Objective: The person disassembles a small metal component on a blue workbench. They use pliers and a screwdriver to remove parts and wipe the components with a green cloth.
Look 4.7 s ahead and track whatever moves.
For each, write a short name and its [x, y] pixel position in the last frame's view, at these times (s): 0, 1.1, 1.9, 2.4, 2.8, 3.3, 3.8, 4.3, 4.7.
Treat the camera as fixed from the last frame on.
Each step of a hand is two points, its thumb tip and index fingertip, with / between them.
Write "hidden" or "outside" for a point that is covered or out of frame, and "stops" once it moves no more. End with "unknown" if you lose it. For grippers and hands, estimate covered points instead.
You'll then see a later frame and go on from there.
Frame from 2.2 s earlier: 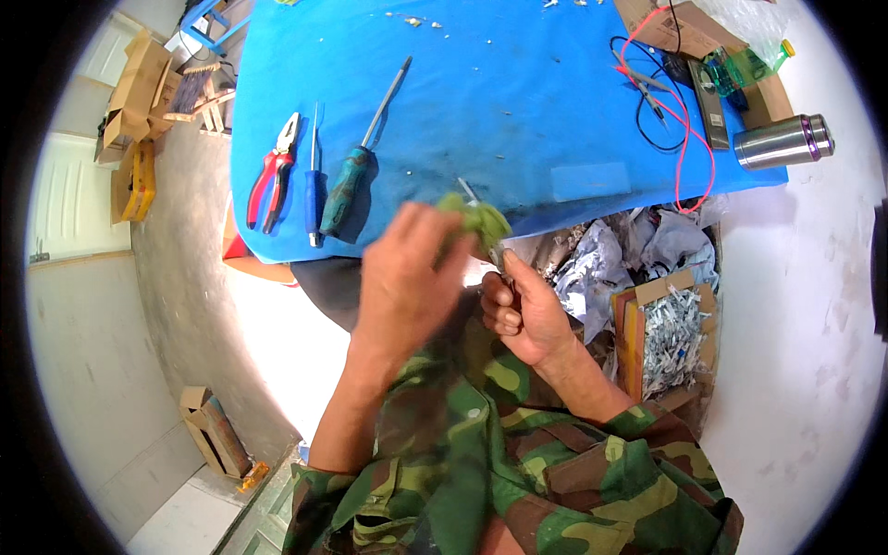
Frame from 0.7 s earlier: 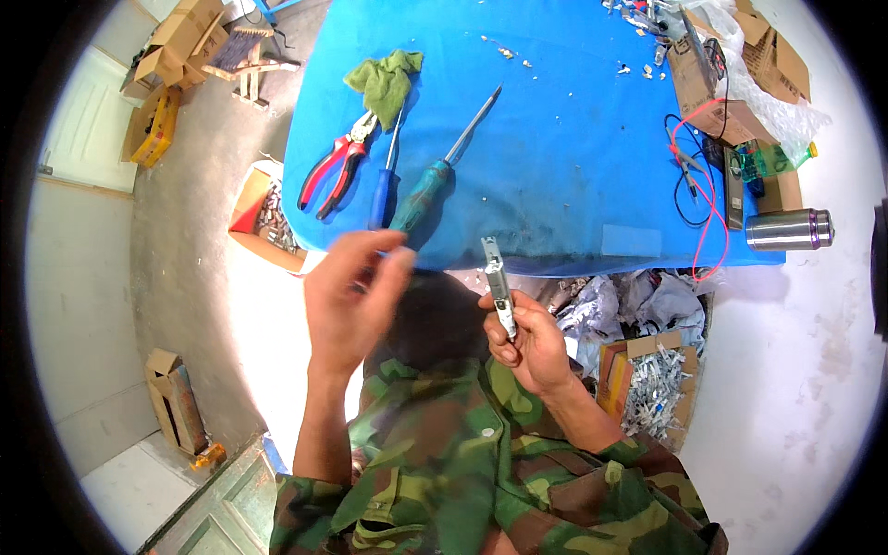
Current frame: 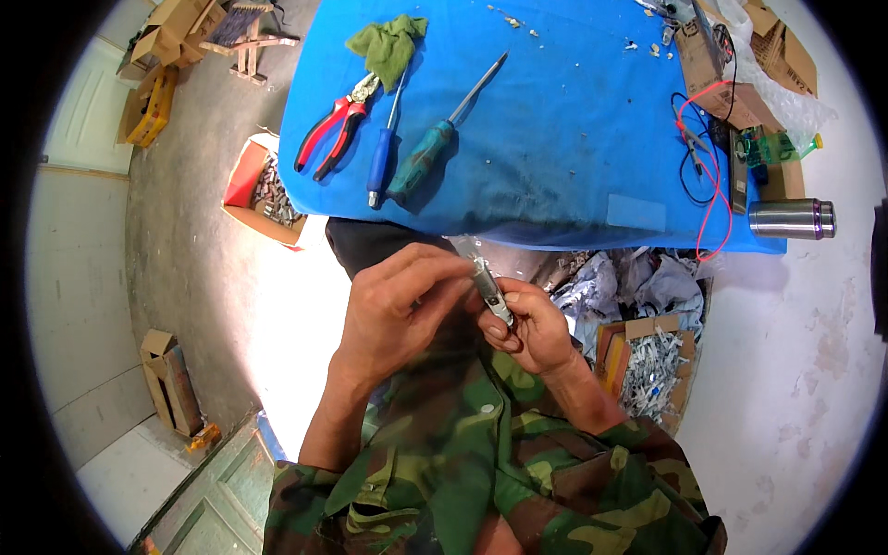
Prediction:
long silver metal component: [491, 291] [459, 296] [472, 312] [488, 304] [494, 300] [557, 280] [642, 316] hidden hidden
small metal clip: hidden [437, 281] [447, 297] [402, 274] [430, 304] [503, 294] hidden hidden hidden
left hand: [458, 284]/[464, 264] [427, 319]/[440, 297] [440, 319]/[452, 313] [387, 276]/[385, 275] [416, 301]/[411, 308] [495, 287]/[495, 292] [501, 292]/[499, 292] [487, 278]/[487, 287] [486, 280]/[493, 284]
right hand: [508, 298]/[470, 302] [463, 310]/[458, 314] [479, 325]/[482, 319] [501, 326]/[487, 317] [500, 320]/[488, 293] [525, 305]/[523, 288] [624, 319]/[622, 322] [655, 387]/[652, 392] [626, 314]/[619, 309]

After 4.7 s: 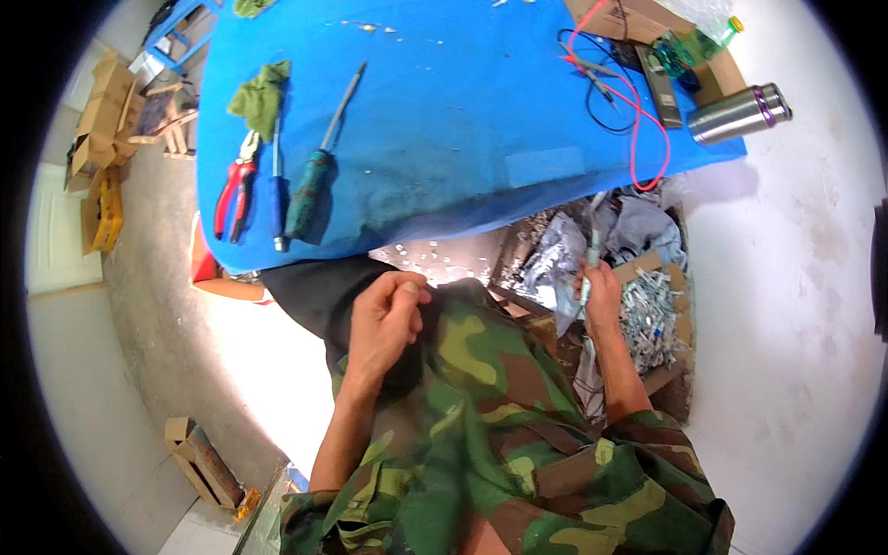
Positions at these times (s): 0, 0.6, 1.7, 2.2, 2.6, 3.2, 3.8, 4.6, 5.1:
long silver metal component: [590, 266] [438, 277] [429, 299] [424, 293] [415, 299] [433, 282] [410, 236] [399, 220] [398, 219]
teal-handled screwdriver: [320, 153] [320, 153] [320, 153] [320, 153] [320, 153] [320, 153] [320, 156] [305, 318] [308, 328]
left hand: [411, 283]/[422, 285] [417, 290]/[415, 275] [402, 304]/[402, 295] [388, 294]/[390, 280] [370, 289]/[376, 295] [366, 279]/[362, 270] [319, 210]/[294, 191] [308, 364]/[280, 330] [303, 369]/[287, 337]
right hand: [586, 268]/[578, 265] [451, 298]/[437, 274] [439, 314]/[420, 289] [432, 308]/[418, 276] [422, 319]/[410, 290] [432, 301]/[426, 291] [407, 251]/[397, 254] [404, 238]/[396, 252] [403, 239]/[411, 256]

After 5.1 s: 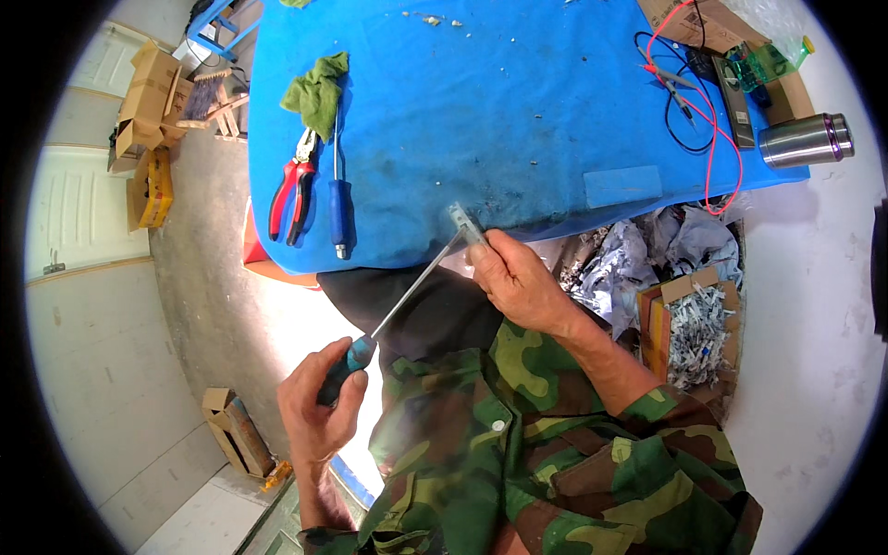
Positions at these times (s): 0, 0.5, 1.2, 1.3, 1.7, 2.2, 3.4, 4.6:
left hand: [360, 376]/[346, 344] [352, 363]/[349, 337] [358, 362]/[361, 339] [360, 364]/[358, 340] [362, 366]/[357, 340] [363, 359]/[358, 332] [358, 355]/[363, 332] [357, 354]/[360, 331]
right hand: [474, 251]/[479, 267] [476, 251]/[485, 258] [476, 253]/[488, 256] [476, 253]/[489, 254] [477, 253]/[491, 255] [477, 255]/[493, 254] [474, 250]/[493, 263] [469, 254]/[491, 264]

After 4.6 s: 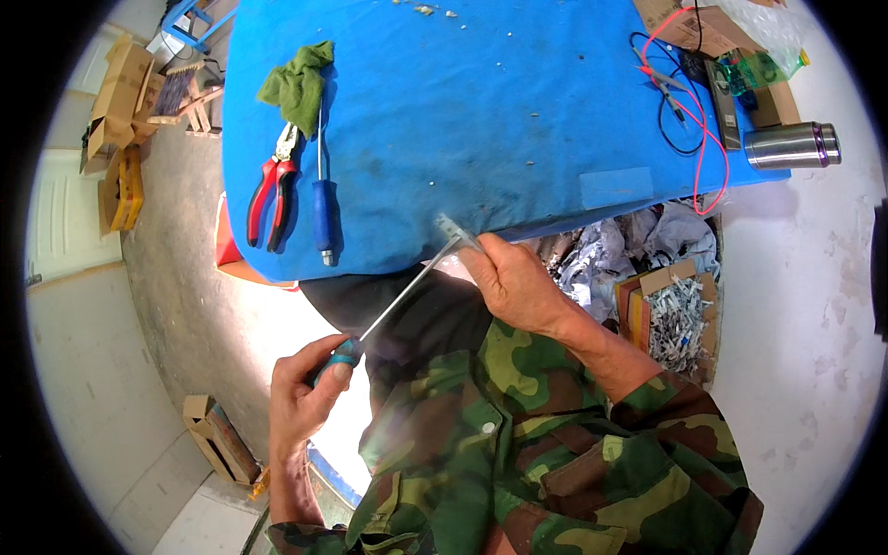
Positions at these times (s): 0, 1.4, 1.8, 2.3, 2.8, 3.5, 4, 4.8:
long silver metal component: [461, 234] [418, 286] [468, 225] [463, 233] [460, 237] stops
teal-handled screwdriver: [358, 343] [385, 324] [334, 355] [362, 353] [357, 350] [349, 349] [346, 339] [356, 350]
left hand: [350, 365]/[349, 340] [368, 368]/[363, 329] [328, 388]/[305, 357] [352, 386]/[337, 355] [348, 384]/[335, 348] [340, 376]/[328, 353] [330, 375]/[320, 334] [349, 393]/[333, 340]
right hand: [461, 256]/[482, 266] [429, 301]/[454, 298] [474, 248]/[477, 267] [467, 253]/[479, 271] [463, 257]/[477, 266] [460, 261]/[477, 269] [462, 254]/[474, 274] [460, 255]/[471, 274]

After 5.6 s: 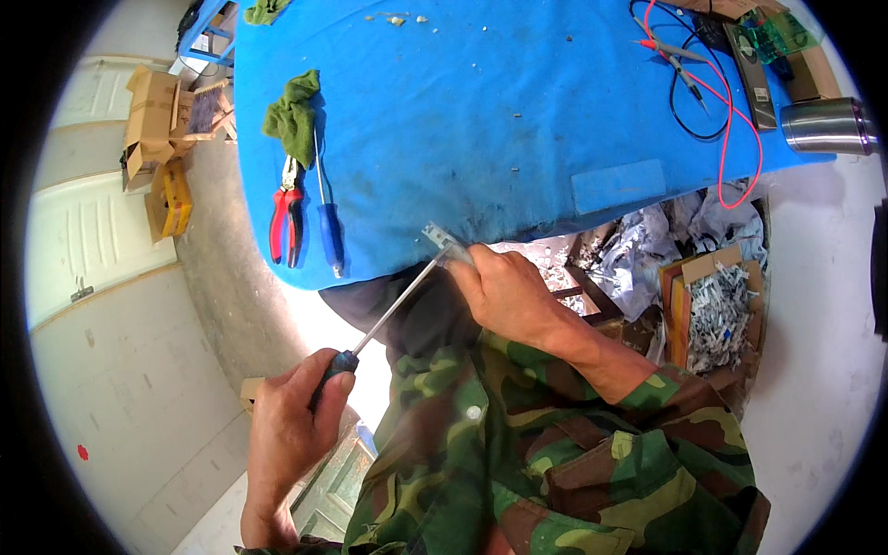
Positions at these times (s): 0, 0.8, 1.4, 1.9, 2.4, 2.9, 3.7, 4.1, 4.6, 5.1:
left hand: [345, 382]/[339, 364] [358, 394]/[340, 365] [349, 392]/[327, 361] [354, 388]/[335, 363] [350, 396]/[343, 354] [343, 395]/[340, 353] [353, 398]/[342, 358] [357, 392]/[346, 365] [362, 389]/[349, 364] [360, 382]/[352, 360]

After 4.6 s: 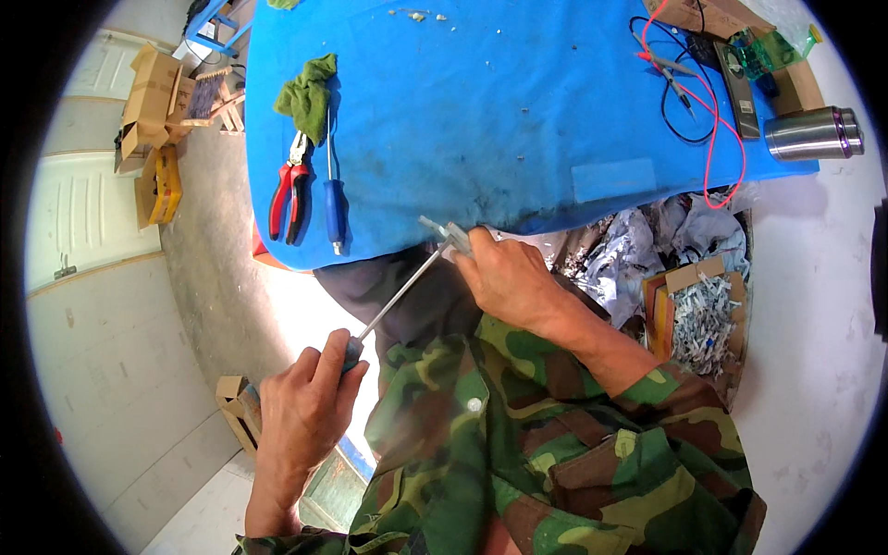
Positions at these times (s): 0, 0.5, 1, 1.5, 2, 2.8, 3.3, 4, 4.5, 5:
long silver metal component: [455, 237] [456, 239] [459, 239] [463, 237] [467, 236] [465, 221] [523, 255] [540, 232] stops
teal-handled screwdriver: [358, 340] [356, 336] [359, 334] [368, 333] [376, 316] [402, 304] [389, 330] [436, 343] [434, 337] [434, 333]
left hand: [356, 371]/[344, 343] [355, 362]/[348, 339] [358, 362]/[347, 334] [361, 361]/[353, 331] [381, 336]/[372, 315] [398, 316]/[405, 311] [389, 347]/[388, 331] [436, 363]/[430, 342] [436, 355]/[428, 337] [437, 352]/[428, 335]
right hand: [457, 262]/[480, 256] [456, 263]/[481, 260] [460, 262]/[483, 259] [464, 260]/[487, 255] [459, 260]/[481, 271] [470, 227]/[474, 262] [532, 228]/[506, 243] [548, 235]/[556, 217] [547, 231]/[554, 213] [540, 232]/[548, 216]

